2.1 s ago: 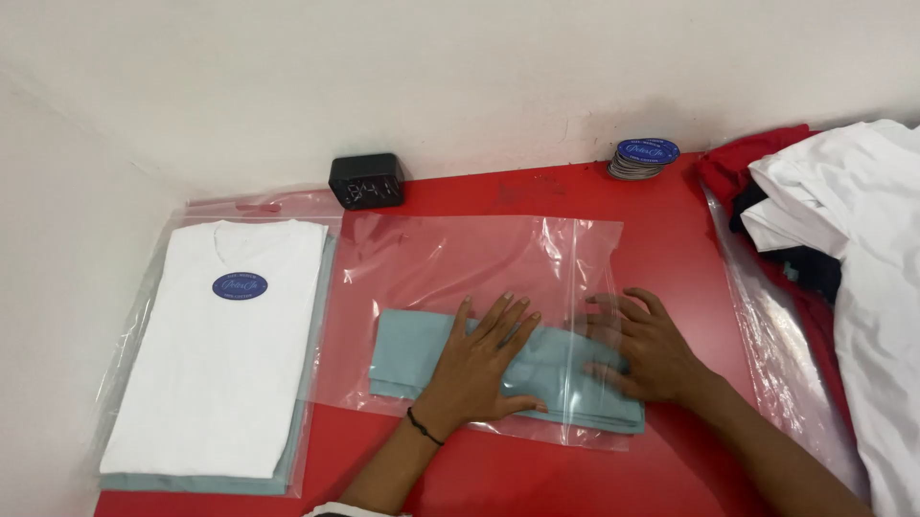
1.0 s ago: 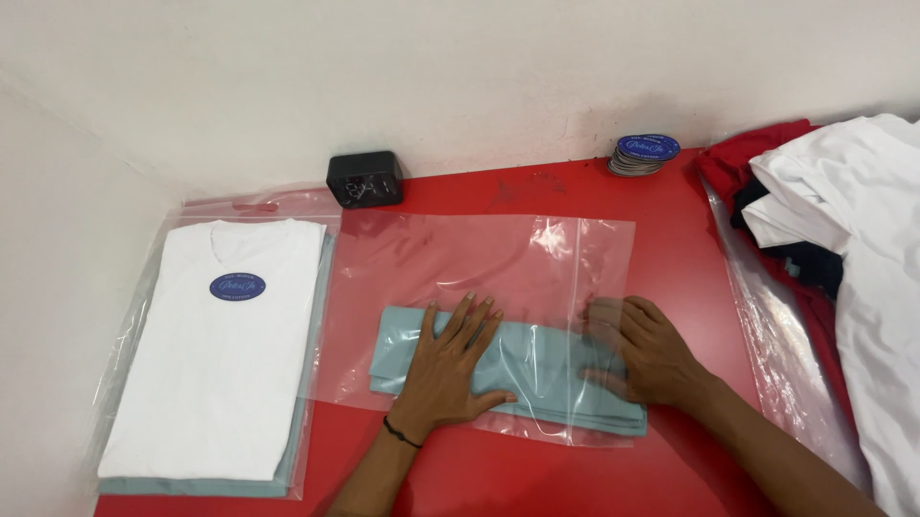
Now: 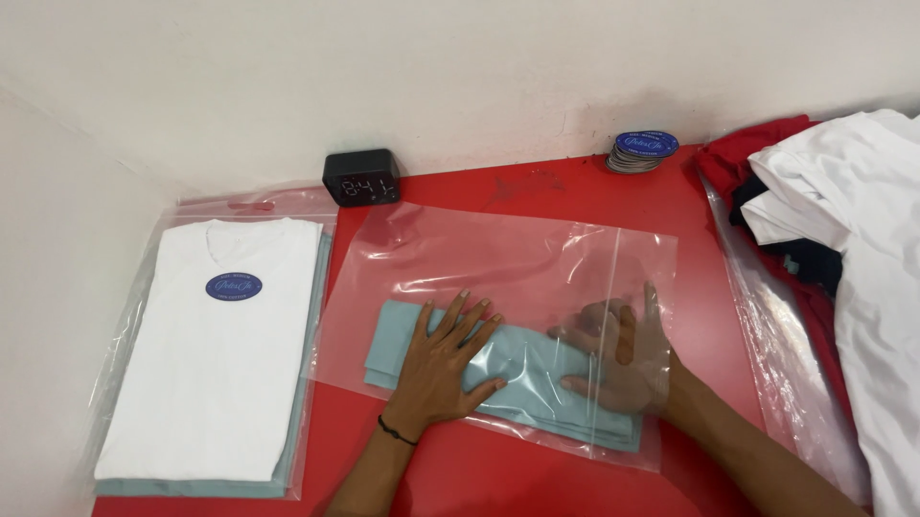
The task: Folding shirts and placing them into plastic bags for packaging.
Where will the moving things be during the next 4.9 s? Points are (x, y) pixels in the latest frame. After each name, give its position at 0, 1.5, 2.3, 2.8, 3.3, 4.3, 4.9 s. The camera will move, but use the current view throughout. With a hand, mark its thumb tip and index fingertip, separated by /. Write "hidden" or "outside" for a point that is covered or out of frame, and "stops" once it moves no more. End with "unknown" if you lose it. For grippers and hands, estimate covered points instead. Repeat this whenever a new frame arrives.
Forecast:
light teal folded T-shirt: (506, 373) (515, 357) (497, 335) (497, 333) (496, 332) (506, 331) (505, 332)
clear plastic zip bag: (500, 327) (565, 328) (563, 325) (563, 324) (562, 323) (574, 324) (576, 329)
left hand: (507, 378)/(501, 316) (485, 347)/(464, 297) (468, 332)/(457, 295) (435, 323)/(417, 291) (436, 323)/(420, 295) (473, 341)/(462, 335) (465, 339)/(463, 338)
right hand: (563, 380)/(553, 327) (588, 387)/(581, 337) (558, 377)/(559, 314) (575, 431)/(565, 387) (583, 406)/(568, 406) (613, 321)/(599, 315) (593, 357)/(587, 362)

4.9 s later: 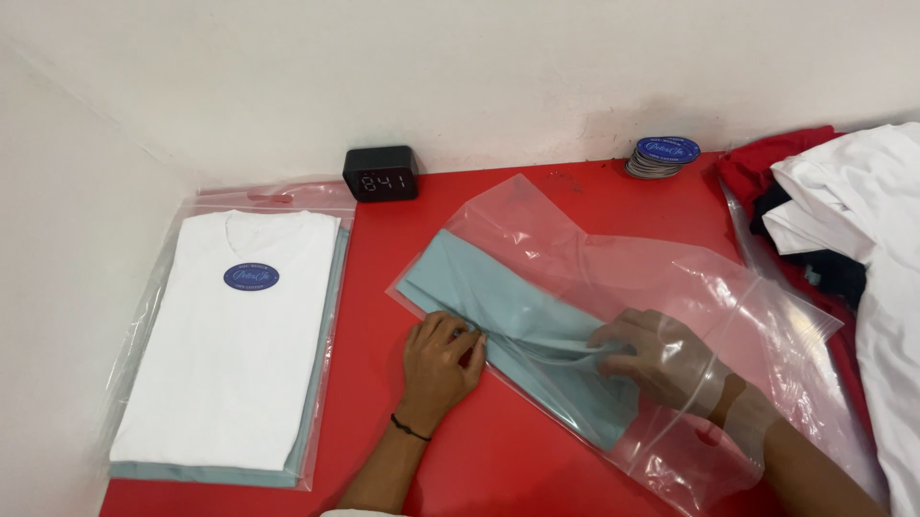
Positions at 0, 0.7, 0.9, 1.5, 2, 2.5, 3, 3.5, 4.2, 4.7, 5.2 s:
light teal folded T-shirt: (520, 333) (527, 321) (528, 315) (534, 315) (544, 320) (546, 327) (544, 323) (542, 317) (531, 313) (521, 316) (530, 327)
clear plastic zip bag: (592, 333) (593, 318) (589, 313) (588, 311) (590, 325) (586, 335) (580, 330) (577, 327) stops
left hand: (480, 339)/(478, 338) (483, 341)/(482, 338) (484, 342)/(483, 339) (487, 345)/(486, 330) (485, 343)/(484, 333) (492, 343)/(475, 312) (490, 345)/(473, 315) (489, 342)/(471, 311) (500, 342)/(460, 285) (497, 340)/(457, 290) (460, 318)/(443, 307)
right hand: (609, 362)/(602, 367) (640, 314)/(637, 313) (624, 284)/(615, 272) (564, 341)/(534, 322) (562, 333)/(537, 280) (539, 285)/(518, 251) (505, 274)/(502, 242) (476, 268)/(479, 216) (612, 345)/(644, 282) (595, 357)/(616, 287) (623, 329)/(646, 269)

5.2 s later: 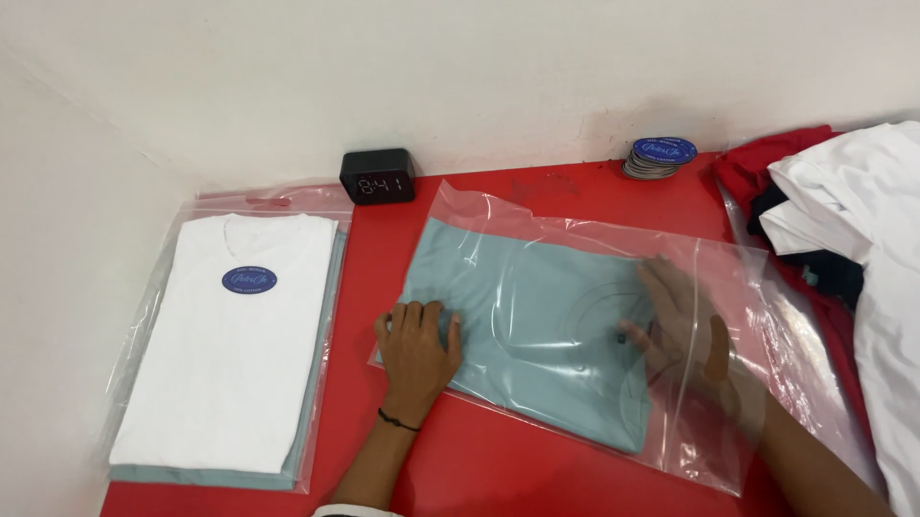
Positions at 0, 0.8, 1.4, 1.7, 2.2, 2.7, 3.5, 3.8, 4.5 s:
light teal folded T-shirt: (526, 327) (523, 327) (512, 325) (507, 328) (526, 350) (537, 360) (516, 374) (485, 363) (480, 366)
clear plastic zip bag: (568, 330) (566, 327) (547, 311) (540, 308) (529, 324) (523, 331) (518, 337) (500, 335) (503, 336)
left hand: (456, 320)/(439, 309) (458, 305)/(422, 265) (443, 311)/(420, 287) (449, 320)/(420, 287) (453, 338)/(455, 311) (471, 331)/(462, 294) (501, 381)/(485, 283) (452, 350)/(496, 295) (508, 343)/(498, 286)
right hand: (619, 329)/(641, 268) (587, 350)/(605, 275) (757, 286)/(760, 254) (617, 392)/(602, 360) (612, 337)/(617, 302) (604, 299)/(600, 267) (665, 185)/(676, 143) (674, 186)/(686, 147) (660, 173)/(665, 145)

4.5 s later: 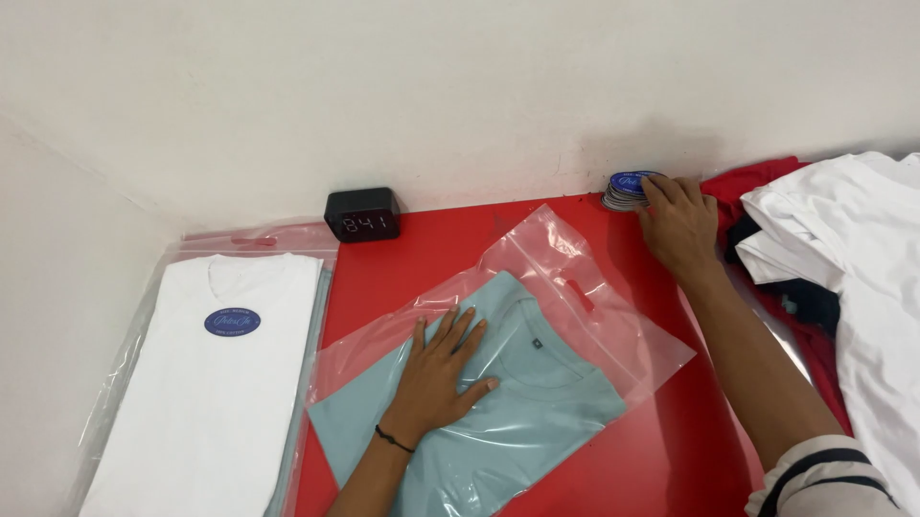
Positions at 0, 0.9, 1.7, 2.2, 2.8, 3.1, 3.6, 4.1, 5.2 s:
light teal folded T-shirt: (469, 405) (469, 398) (466, 397) (467, 400) (467, 402) (467, 403) (508, 403) (537, 415) (536, 408)
clear plastic zip bag: (492, 373) (492, 367) (487, 367) (484, 369) (489, 371) (485, 375) (497, 373) (520, 379) (520, 374)
blue oval brand tag: (638, 184) (632, 220) (560, 306) (520, 346) (502, 375) (502, 375) (513, 344) (525, 356) (525, 355)
left hand: (497, 380)/(485, 322) (488, 371)/(483, 324) (476, 368)/(483, 325) (477, 369)/(475, 317) (486, 376)/(478, 320) (490, 364)/(478, 315) (487, 354)/(461, 316) (450, 311)/(433, 287) (468, 302)/(436, 279)
right hand: (641, 206)/(644, 179) (651, 224)/(650, 233) (567, 302)/(580, 322) (531, 349)/(527, 328) (602, 282)/(590, 282) (638, 299)/(641, 272) (588, 341)/(578, 316) (571, 339)/(582, 293) (574, 338)/(582, 295)

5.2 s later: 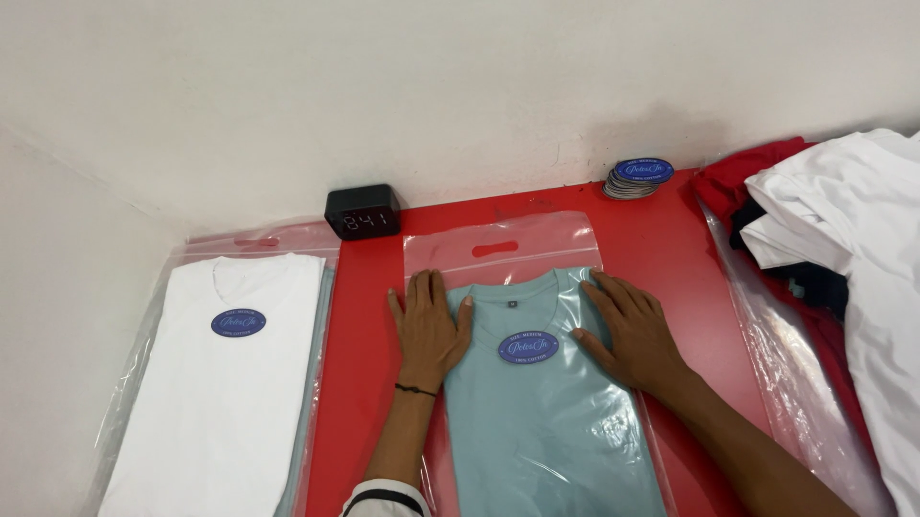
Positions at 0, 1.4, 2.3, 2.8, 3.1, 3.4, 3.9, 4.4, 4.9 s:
left hand: (469, 295)/(437, 273) (473, 297)/(455, 271) (474, 300)/(445, 272) (474, 299)/(455, 274) (476, 300)/(460, 271) (475, 299)/(461, 272) (505, 298)/(471, 270) (515, 297)/(479, 266) (524, 291)/(488, 270)

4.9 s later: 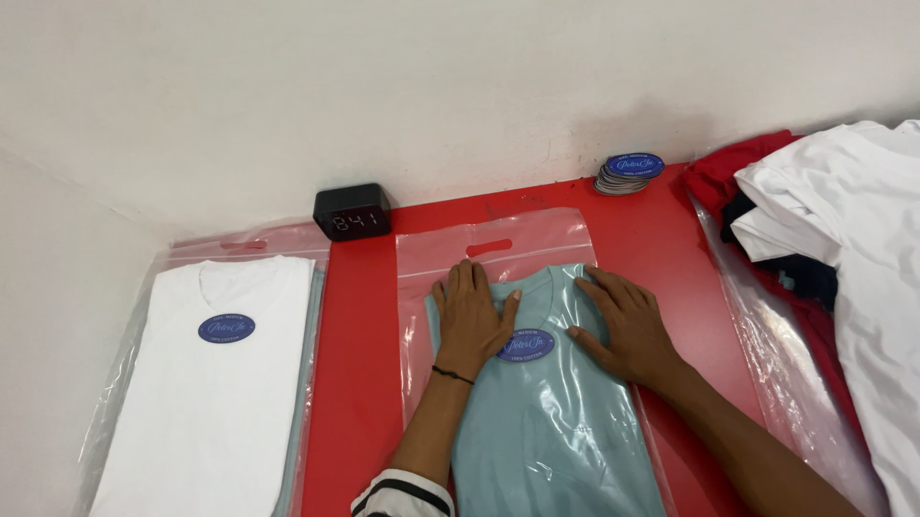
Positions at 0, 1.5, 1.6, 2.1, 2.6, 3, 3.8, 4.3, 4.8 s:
left hand: (518, 289)/(481, 268) (503, 288)/(484, 260) (501, 287)/(484, 259) (501, 289)/(472, 261) (492, 293)/(468, 266) (488, 291)/(467, 267) stops
right hand: (572, 327)/(579, 280) (527, 276)/(524, 252) (523, 277)/(509, 254) (507, 282)/(500, 253) (514, 279)/(492, 262) (507, 276)/(487, 260) (521, 270)/(512, 254) (562, 252)/(566, 236) (565, 250)/(564, 236)

